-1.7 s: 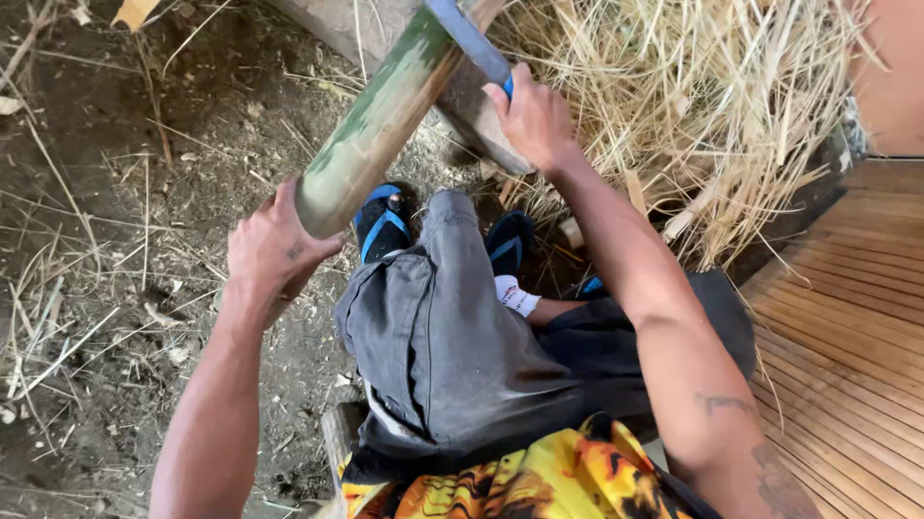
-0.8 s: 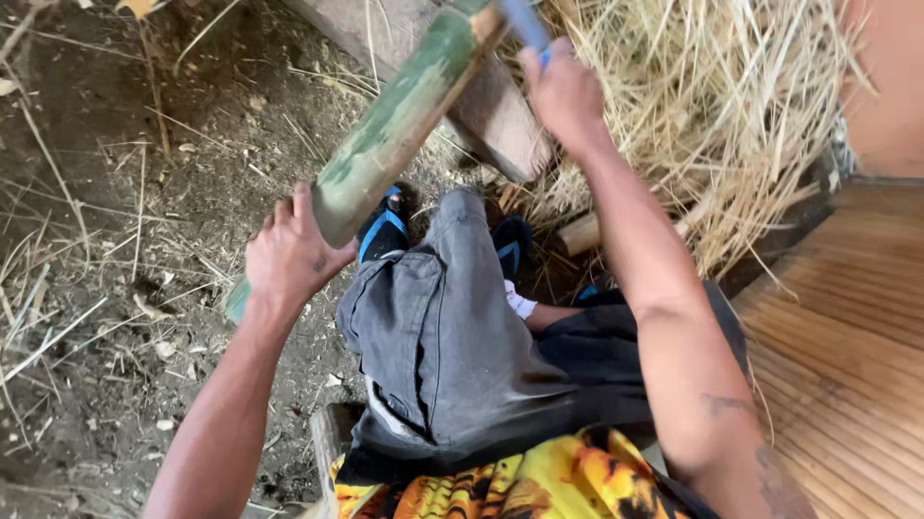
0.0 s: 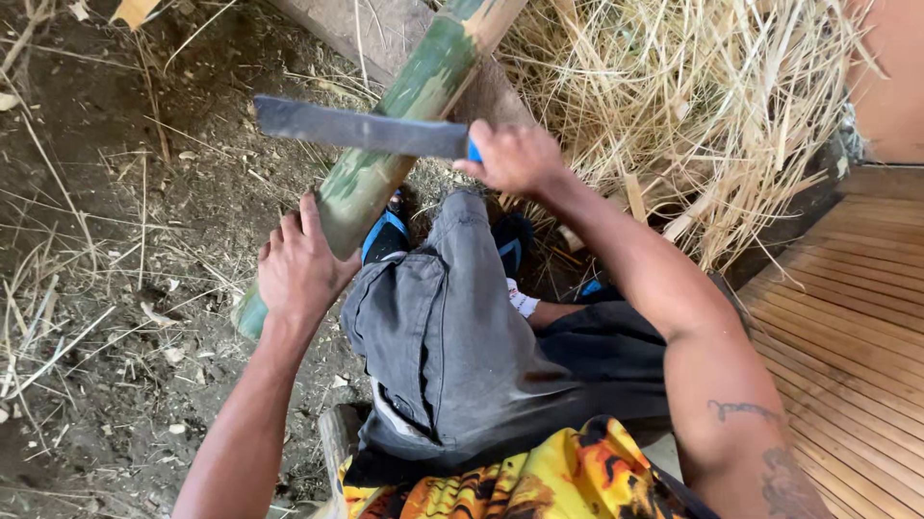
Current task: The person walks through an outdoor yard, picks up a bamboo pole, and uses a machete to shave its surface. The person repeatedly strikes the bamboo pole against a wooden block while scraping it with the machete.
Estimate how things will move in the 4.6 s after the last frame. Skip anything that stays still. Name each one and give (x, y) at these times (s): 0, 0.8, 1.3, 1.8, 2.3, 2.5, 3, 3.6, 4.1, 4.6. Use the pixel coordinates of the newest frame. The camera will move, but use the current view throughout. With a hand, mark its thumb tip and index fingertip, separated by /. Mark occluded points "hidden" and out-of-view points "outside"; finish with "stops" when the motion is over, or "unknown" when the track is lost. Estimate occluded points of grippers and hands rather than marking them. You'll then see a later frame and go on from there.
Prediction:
bamboo pole: (381, 150) (387, 145) (394, 146) (394, 144) (394, 133) (400, 135) (396, 148) (388, 151) stops
machete with blue handle: (393, 134) (419, 80) (439, 59) (441, 68) (590, 31) (501, 35) (521, 12) (411, 96) (394, 103) (410, 85)
left hand: (364, 255)/(303, 191) (369, 254)/(309, 192) (371, 249)/(316, 196) (370, 247)/(319, 192) (370, 237)/(331, 165) (376, 244)/(326, 175) (381, 246)/(330, 178) (372, 245)/(323, 178) (363, 243)/(319, 174) (360, 242)/(313, 173)
right hand: (470, 140)/(502, 129) (480, 131)/(509, 130) (495, 119)/(525, 117) (503, 108)/(537, 103) (602, 95)/(615, 110) (530, 100)/(550, 108) (531, 47)/(551, 69) (480, 125)/(513, 119) (468, 143)/(496, 142) (476, 115)/(505, 109)

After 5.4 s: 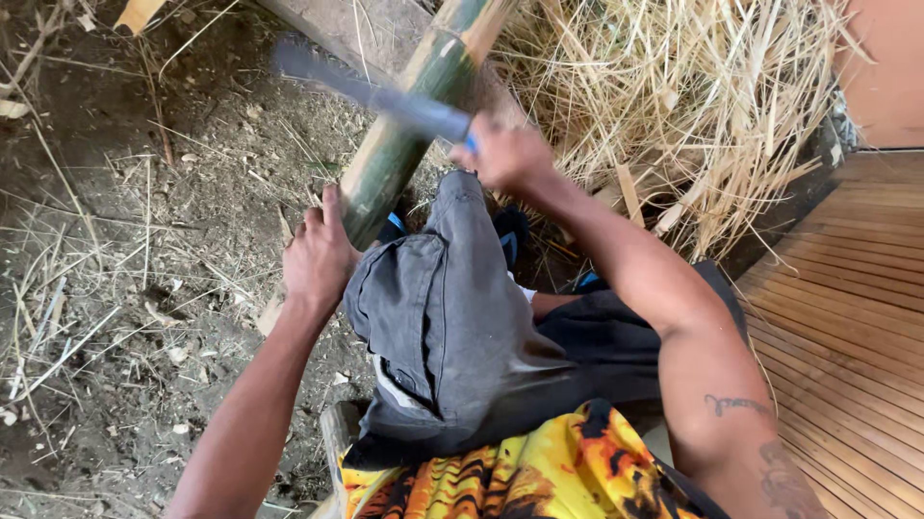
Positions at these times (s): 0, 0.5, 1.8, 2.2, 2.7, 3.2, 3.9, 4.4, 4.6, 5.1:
bamboo pole: (388, 151) (392, 154) (382, 152) (375, 154) (372, 161) (367, 156) (384, 145) (392, 148) (392, 157) (392, 156)
machete with blue handle: (400, 105) (383, 148) (384, 148) (366, 154) (363, 137) (366, 120) (510, 18) (544, 10) (400, 96) (402, 97)
left hand: (367, 236)/(323, 183) (343, 233)/(328, 190) (367, 250)/(316, 187) (363, 251)/(318, 192) (356, 251)/(314, 195) (352, 247)/(313, 193) (363, 248)/(313, 184) (379, 243)/(313, 194) (366, 250)/(318, 193) (359, 240)/(316, 196)
right hand: (464, 144)/(495, 136) (448, 151)/(483, 144) (469, 134)/(497, 113) (432, 170)/(466, 145) (440, 158)/(473, 144) (443, 147)/(467, 135) (525, 56)/(542, 83) (530, 36)/(548, 60) (472, 115)/(500, 116) (455, 118)/(484, 104)

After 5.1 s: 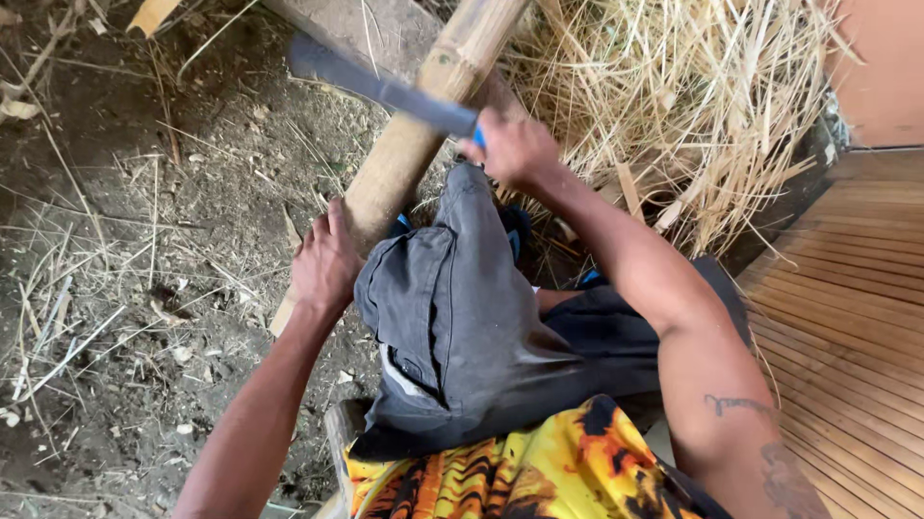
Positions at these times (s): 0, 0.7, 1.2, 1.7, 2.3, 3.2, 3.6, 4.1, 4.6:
machete with blue handle: (410, 101) (529, 44) (512, 42) (539, 31) (513, 26) (462, 38) (565, 17) (541, 28) (550, 4)
left hand: (367, 241)/(325, 198) (384, 253)/(322, 196) (380, 237)/(331, 187) (377, 247)/(331, 192) (371, 245)/(329, 196) (388, 241)/(330, 192) (372, 233)/(335, 196) (358, 239)/(338, 194) (383, 238)/(343, 192)
right hand: (462, 121)/(489, 107) (543, 99)/(567, 99) (509, 77)/(535, 89) (532, 44)/(544, 72) (509, 58)/(529, 73) (501, 89)/(531, 97) (554, 37)/(564, 67) (533, 63)/(554, 82) (559, 38)/(573, 77)

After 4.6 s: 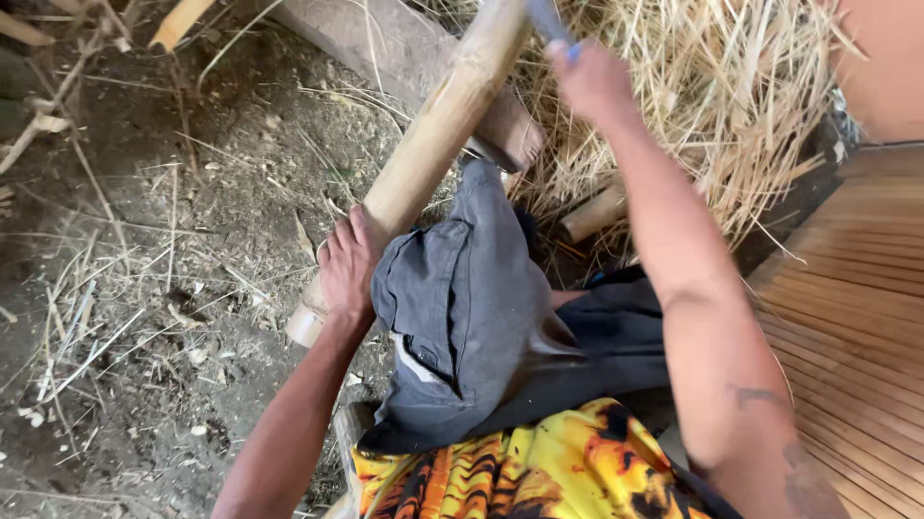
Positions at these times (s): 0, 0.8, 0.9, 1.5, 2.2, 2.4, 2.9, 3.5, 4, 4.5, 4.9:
bamboo pole: (416, 161) (385, 156) (388, 151) (395, 141) (374, 157) (366, 210) (387, 195) (357, 220) (348, 234) (345, 231) (336, 228)
machete with blue handle: (546, 19) (404, 107) (523, 25) (551, 16) (552, 74) (511, 71) (493, 66) (520, 52) (416, 81) (401, 99) (361, 118)
left hand: (387, 247)/(348, 202) (364, 241)/(318, 189) (367, 237)/(318, 185) (371, 235)/(320, 178) (375, 235)/(327, 172) (369, 268)/(312, 195) (414, 210)/(367, 136) (373, 261)/(322, 181) (371, 266)/(320, 195) (367, 264)/(314, 191) (357, 259)/(312, 187)
right hand: (555, 51)/(571, 87) (468, 123)/(488, 121) (506, 53)/(525, 72) (546, 47)/(560, 69) (549, 166)/(567, 151) (525, 165)/(543, 150) (522, 165)/(542, 143) (556, 127)/(574, 109) (500, 134)/(510, 113) (499, 120)/(505, 103) (454, 135)/(465, 128)

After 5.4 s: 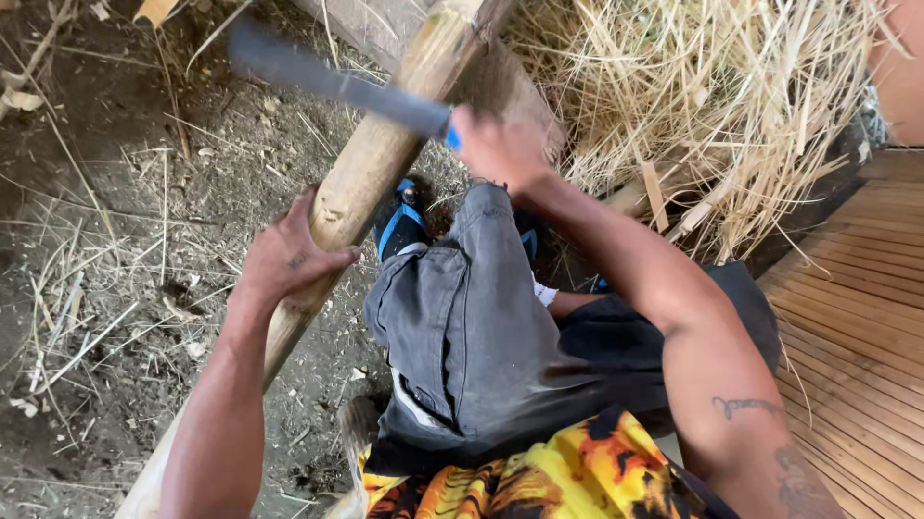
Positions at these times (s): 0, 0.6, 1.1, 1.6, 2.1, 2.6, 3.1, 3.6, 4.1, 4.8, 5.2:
bamboo pole: (332, 231) (325, 224) (334, 211) (331, 218) (341, 206) (351, 206) (335, 205) (340, 222) (348, 233) (354, 233) (356, 234)
machete with blue handle: (370, 95) (340, 134) (355, 167) (373, 84) (405, 103) (557, 14) outside (535, 9) (440, 35) (556, 5) (400, 145)
left hand: (357, 256)/(309, 180) (347, 253)/(308, 184) (351, 252)/(311, 190) (324, 281)/(291, 218) (334, 271)/(310, 218) (346, 273)/(310, 206) (295, 315)/(261, 247) (345, 280)/(309, 208) (349, 282)/(325, 217) (362, 279)/(319, 208) (366, 278)/(322, 209)
right hand: (463, 143)/(473, 126) (460, 149)/(458, 133) (467, 149)/(466, 142) (479, 145)/(484, 133) (507, 92)/(515, 111) (579, 88)/(590, 71) (623, 4)/(627, 2) (546, 73)/(571, 58) (510, 107)/(511, 93) (567, 52)/(573, 35) (498, 135)/(505, 129)

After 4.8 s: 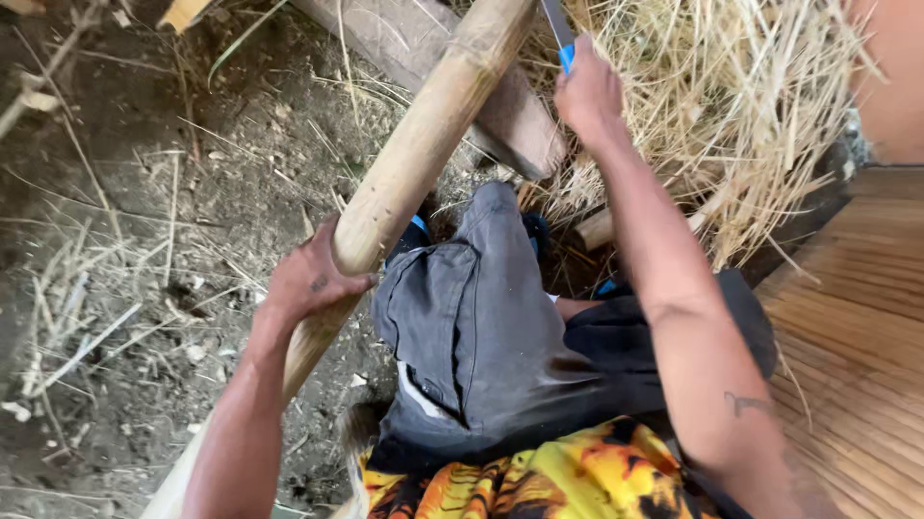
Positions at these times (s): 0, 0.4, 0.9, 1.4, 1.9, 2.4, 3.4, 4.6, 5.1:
bamboo pole: (361, 238) (363, 239) (366, 235) (370, 236) (366, 232) (362, 226) (366, 220) (358, 227) (371, 227)
machete with blue handle: (559, 27) (408, 155) (386, 179) (406, 134) (449, 74) (548, 29) (489, 34) (410, 144) (399, 153)
left hand: (368, 283)/(328, 213) (372, 282)/(330, 214) (380, 279)/(336, 215) (383, 272)/(338, 211) (378, 268)/(334, 201) (349, 242)/(325, 212) (374, 254)/(347, 200) (361, 256)/(338, 201) (380, 262)/(343, 202)
right hand: (569, 71)/(574, 55) (503, 147)/(509, 142) (498, 162)/(502, 144) (495, 163)/(502, 155) (522, 138)/(531, 128) (575, 86)/(578, 71) (547, 106)/(546, 97) (503, 143)/(518, 145) (490, 169)/(491, 151)

